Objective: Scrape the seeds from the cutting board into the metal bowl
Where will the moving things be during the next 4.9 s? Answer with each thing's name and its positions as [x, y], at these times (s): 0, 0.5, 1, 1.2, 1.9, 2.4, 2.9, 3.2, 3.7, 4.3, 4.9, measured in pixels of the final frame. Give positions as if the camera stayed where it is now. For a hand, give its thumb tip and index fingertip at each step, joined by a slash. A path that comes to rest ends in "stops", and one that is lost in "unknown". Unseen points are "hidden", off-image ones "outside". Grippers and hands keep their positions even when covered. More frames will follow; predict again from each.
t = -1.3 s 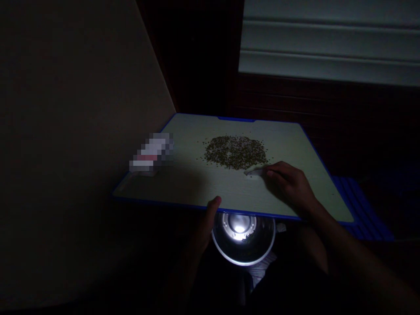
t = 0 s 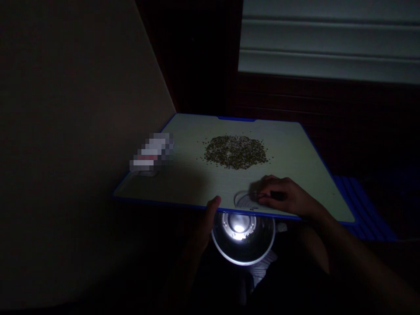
clear plastic scraper: [248, 200] [248, 203] [252, 172] [255, 159] [259, 159] [259, 159] [259, 161] [260, 163] [257, 172] [255, 183] [247, 201]
right hand: [260, 203]/[260, 202] [261, 208]/[261, 208] [267, 169]/[266, 173] [262, 159]/[261, 162] [265, 158]/[264, 159] [266, 160]/[263, 161] [267, 162]/[264, 163] [267, 163]/[265, 166] [265, 168]/[267, 173] [262, 183]/[272, 186] [254, 201]/[266, 202]

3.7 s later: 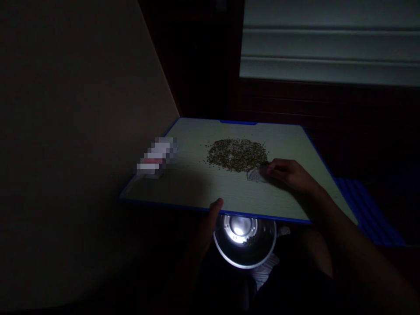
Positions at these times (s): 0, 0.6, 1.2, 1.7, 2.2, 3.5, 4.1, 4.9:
clear plastic scraper: [259, 174] [256, 185] [249, 203] [244, 176] [260, 162] [256, 167] [253, 172] [253, 175]
right hand: [267, 171]/[269, 176] [264, 185]/[273, 188] [256, 204]/[268, 205] [260, 173]/[261, 178] [267, 163]/[266, 165] [264, 168]/[264, 169] [262, 170]/[262, 172] [262, 173]/[264, 177]

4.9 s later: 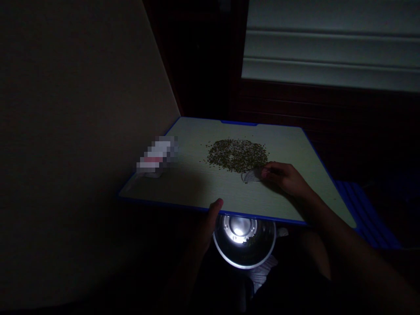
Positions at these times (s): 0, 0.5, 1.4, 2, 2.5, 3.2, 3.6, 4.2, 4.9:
clear plastic scraper: [253, 176] [254, 182] [250, 204] [247, 204] [248, 193] [261, 172] [261, 159] [264, 153] [266, 169]
right hand: [262, 174]/[264, 178] [262, 183]/[267, 190] [261, 208]/[266, 212] [257, 207]/[259, 210] [260, 198]/[263, 204] [269, 175]/[269, 177] [270, 162]/[269, 164] [275, 156]/[275, 157] [277, 172]/[276, 174]

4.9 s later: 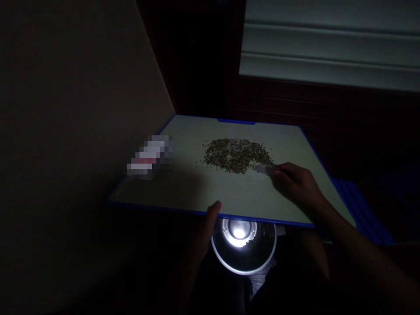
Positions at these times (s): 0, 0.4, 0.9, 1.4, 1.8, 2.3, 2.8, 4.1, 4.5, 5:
clear plastic scraper: [264, 169] [261, 178] [254, 191] [249, 209] [250, 212] [260, 158] [257, 168] [253, 169] stops
right hand: [277, 172]/[275, 174] [273, 182]/[272, 185] [268, 196]/[266, 199] [263, 212]/[263, 216] [263, 215]/[263, 218] [271, 162]/[268, 160] [264, 169]/[263, 169] [263, 170]/[261, 171] stops

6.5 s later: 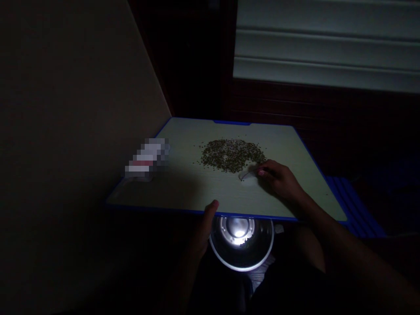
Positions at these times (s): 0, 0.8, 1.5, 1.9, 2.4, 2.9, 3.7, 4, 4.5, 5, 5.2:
clear plastic scraper: [249, 173] [250, 179] [245, 184] [242, 194] [240, 205] [240, 199] [249, 165] [248, 168] [244, 176] [251, 163] [249, 166]
right hand: [259, 172]/[257, 173] [260, 178]/[257, 178] [255, 187]/[253, 189] [253, 195]/[250, 198] [251, 205]/[248, 210] [254, 198]/[253, 202] [256, 168]/[254, 167] [257, 169]/[254, 169] [253, 180]/[253, 180] [258, 168]/[254, 167] [256, 171]/[254, 171]

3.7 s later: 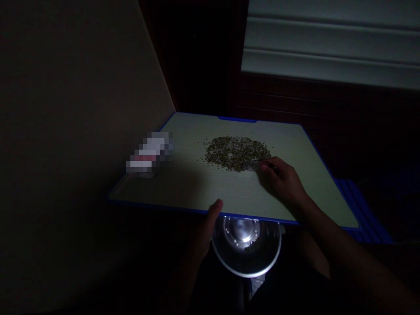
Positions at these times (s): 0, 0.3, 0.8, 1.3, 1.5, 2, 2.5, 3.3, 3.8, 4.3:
clear plastic scraper: [255, 164] [253, 167] [250, 175] [257, 162] [255, 165] [257, 168] [258, 175] [252, 186] [250, 205] [252, 207]
right hand: [262, 167]/[260, 166] [263, 168]/[261, 169] [259, 180]/[259, 180] [264, 167]/[260, 166] [263, 170]/[260, 171] [266, 172]/[264, 172] [267, 176]/[265, 177] [262, 192]/[268, 197] [263, 205]/[264, 210] [262, 203]/[265, 208]

